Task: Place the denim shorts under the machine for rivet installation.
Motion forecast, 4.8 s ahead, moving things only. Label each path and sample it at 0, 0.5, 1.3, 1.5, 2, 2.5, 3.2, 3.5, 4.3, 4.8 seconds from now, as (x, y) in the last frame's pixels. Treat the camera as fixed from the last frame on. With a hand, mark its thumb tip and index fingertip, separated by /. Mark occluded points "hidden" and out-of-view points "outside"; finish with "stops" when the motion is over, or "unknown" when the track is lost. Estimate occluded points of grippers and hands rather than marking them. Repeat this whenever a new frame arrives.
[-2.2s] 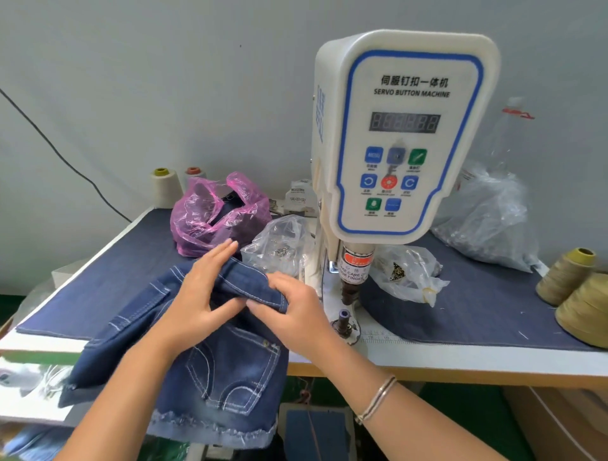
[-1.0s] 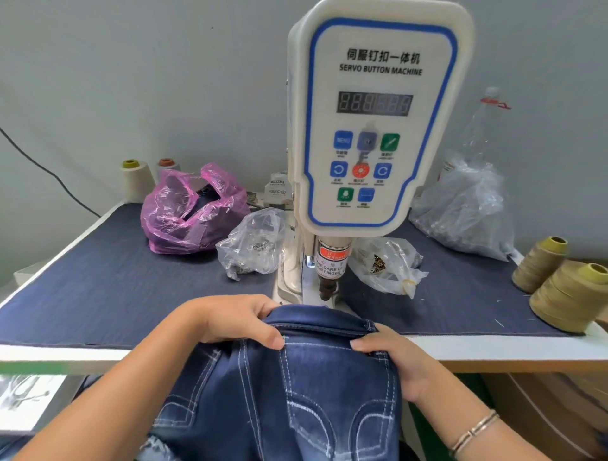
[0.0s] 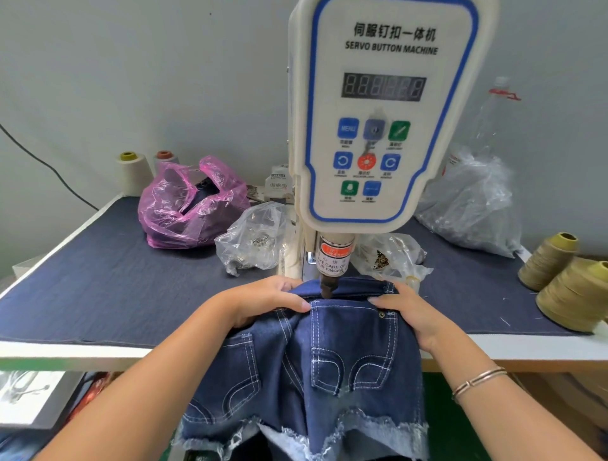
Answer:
blue denim shorts: (309, 366) (311, 367) (318, 367) (318, 372) (320, 369) (319, 370) (321, 367) (317, 370) (302, 373) (223, 336)
left hand: (307, 309)/(318, 304) (308, 306)/(318, 297) (306, 306)/(322, 289) (305, 304)/(319, 286) (308, 307)/(318, 288) (307, 305)/(316, 287) (308, 306)/(315, 287) (310, 299)/(323, 285) (300, 335)/(312, 321) (204, 239)/(224, 233)
right hand: (367, 300)/(354, 282) (357, 302)/(344, 283) (368, 314)/(344, 292) (367, 315)/(345, 289) (369, 310)/(346, 285) (367, 311)/(345, 282) (369, 308)/(346, 283) (377, 305)/(351, 294) (361, 356)/(338, 322) (299, 385)/(286, 276)

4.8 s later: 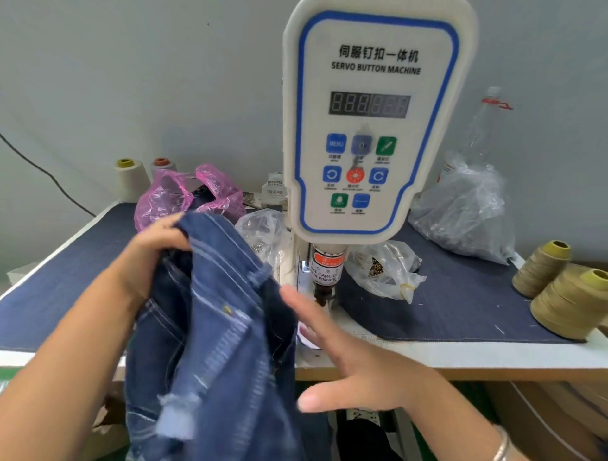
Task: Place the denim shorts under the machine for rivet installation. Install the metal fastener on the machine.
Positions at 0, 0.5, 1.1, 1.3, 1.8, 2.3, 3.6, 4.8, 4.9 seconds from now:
blue denim shorts: (214, 347) (139, 328) (131, 333) stops
small silver rivet tack: hidden hidden hidden hidden (249, 250) (302, 301) (311, 298) hidden hidden
left hand: (198, 248)/(218, 242) (152, 204)/(165, 185) (235, 251)/(241, 261) (234, 255)/(240, 262) (246, 250)/(249, 251) (301, 305)/(302, 303) (303, 299)/(316, 299) (288, 285)/(303, 281) (289, 285)/(306, 281)
right hand: (291, 395)/(279, 285) (170, 357)/(164, 313) (280, 359)/(258, 353) (362, 288)/(348, 293) (363, 291)/(351, 290) (362, 290)/(349, 290) (364, 290)/(352, 288) (375, 268)/(375, 263) (376, 268)/(377, 264)

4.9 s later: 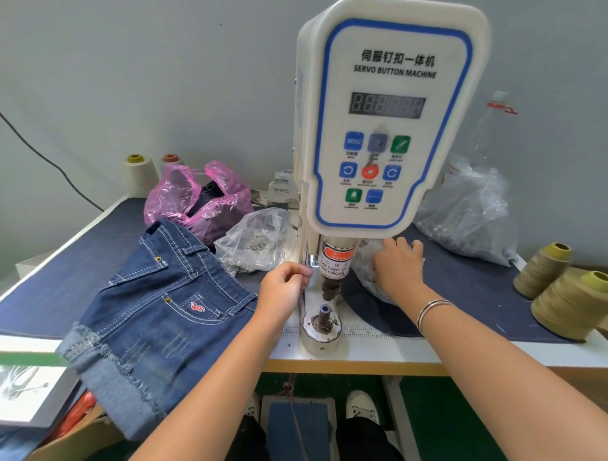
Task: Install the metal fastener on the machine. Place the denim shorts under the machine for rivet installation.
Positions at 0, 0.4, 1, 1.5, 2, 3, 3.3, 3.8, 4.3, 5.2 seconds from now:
blue denim shorts: (159, 321) (159, 321) (159, 321) (159, 321) (159, 321) (159, 321) (159, 321) (159, 321) (159, 321) (177, 342)
left hand: (296, 281)/(312, 277) (296, 281)/(310, 278) (297, 282)/(311, 278) (325, 289)/(333, 296) (328, 294)/(332, 294) (327, 296)/(334, 300) (325, 302)/(333, 304) (329, 299)/(334, 305) (322, 302)/(328, 308) (209, 276)/(208, 257)
right hand: (380, 266)/(381, 263) (381, 263)/(379, 261) (386, 257)/(386, 261) (332, 295)/(334, 293) (331, 299)/(327, 296) (349, 309)/(346, 301) (350, 311)/(346, 303) (351, 314)/(348, 306) (351, 317)/(347, 310) (245, 344)/(237, 318)

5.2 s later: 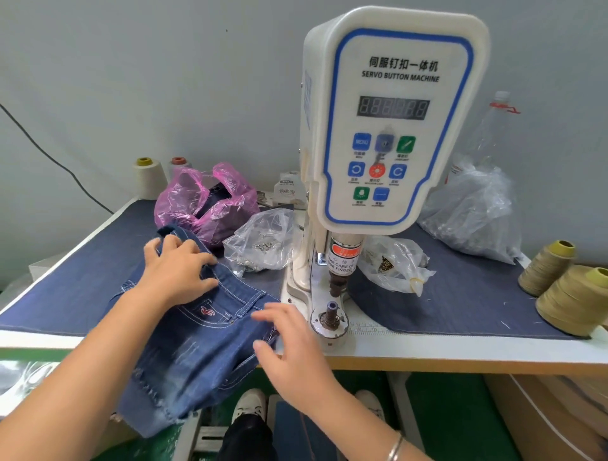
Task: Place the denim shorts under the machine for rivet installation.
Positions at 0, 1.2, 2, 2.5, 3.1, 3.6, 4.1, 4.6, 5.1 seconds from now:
blue denim shorts: (190, 337) (262, 368) (304, 378) (323, 362) (325, 348) (335, 354) stops
left hand: (218, 275)/(216, 256) (270, 283)/(285, 269) (336, 317)/(313, 320) (297, 299)/(307, 289) (313, 284)/(321, 259) (308, 287)/(314, 287) (316, 313)/(317, 314) (317, 303)/(316, 306) (313, 303)/(317, 307)
right hand: (255, 339)/(247, 315) (331, 322)/(328, 312) (336, 347)/(337, 349) (375, 307)/(386, 304) (360, 295)/(353, 292) (358, 286)/(347, 287) (350, 293)/(343, 301) (352, 302)/(345, 304) (353, 303)/(345, 304)

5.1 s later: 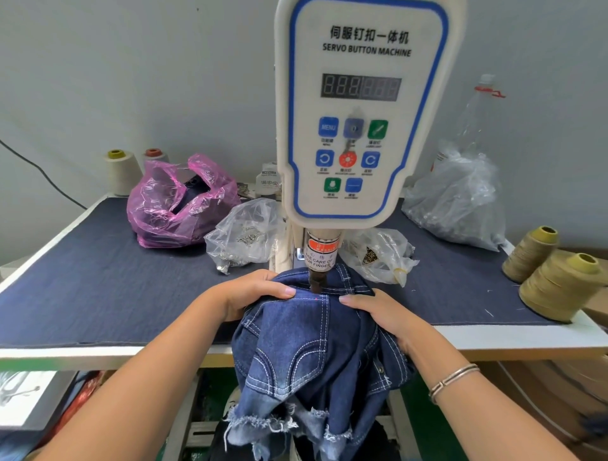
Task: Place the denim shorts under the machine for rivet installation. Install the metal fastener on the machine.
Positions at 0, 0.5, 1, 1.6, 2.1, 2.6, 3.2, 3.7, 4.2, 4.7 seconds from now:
blue denim shorts: (315, 356) (315, 359) (313, 356) (315, 358) (318, 357) (310, 358) (239, 342) (128, 304) (124, 308) (124, 308)
left hand: (294, 299)/(300, 303) (295, 302)/(301, 302) (292, 297)/(302, 300) (293, 300)/(300, 301) (300, 315)/(299, 320) (289, 328)/(292, 335) (255, 275)/(256, 282) (138, 186)/(143, 188) (243, 241)/(256, 236) (234, 249)/(243, 249)
right hand: (336, 297)/(329, 299) (335, 297)/(328, 298) (335, 297)/(329, 299) (335, 299)/(329, 301) (336, 326)/(331, 312) (335, 323)/(322, 329) (276, 315)/(258, 319) (209, 354)/(193, 292) (252, 349)/(227, 338) (373, 283)/(357, 282)

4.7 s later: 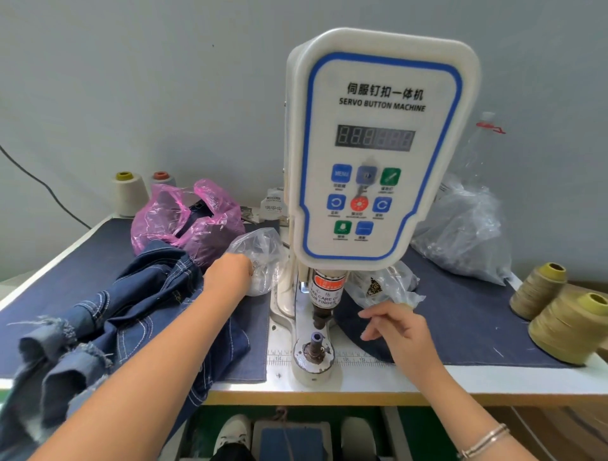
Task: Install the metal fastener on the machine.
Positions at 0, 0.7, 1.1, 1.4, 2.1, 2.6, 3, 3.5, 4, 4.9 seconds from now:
small silver rivet tack: hidden hidden (248, 267) (248, 258) (302, 314) (315, 328) (318, 331) (320, 333) hidden hidden
left hand: (236, 275)/(245, 276) (238, 274)/(246, 277) (246, 268)/(249, 270) (248, 261)/(247, 260) (300, 324)/(303, 309) (312, 332)/(316, 333) (318, 329)/(321, 337) (317, 333)/(325, 333) (304, 323)/(315, 320) (290, 302)/(300, 304)
right hand: (378, 318)/(362, 317) (367, 329)/(352, 326) (368, 328)/(352, 325) (368, 327)/(352, 325) (368, 327)/(353, 325) (367, 327)/(353, 324) (367, 328)/(353, 325) (367, 328)/(353, 325) (368, 329)/(354, 328) (377, 286)/(377, 281)

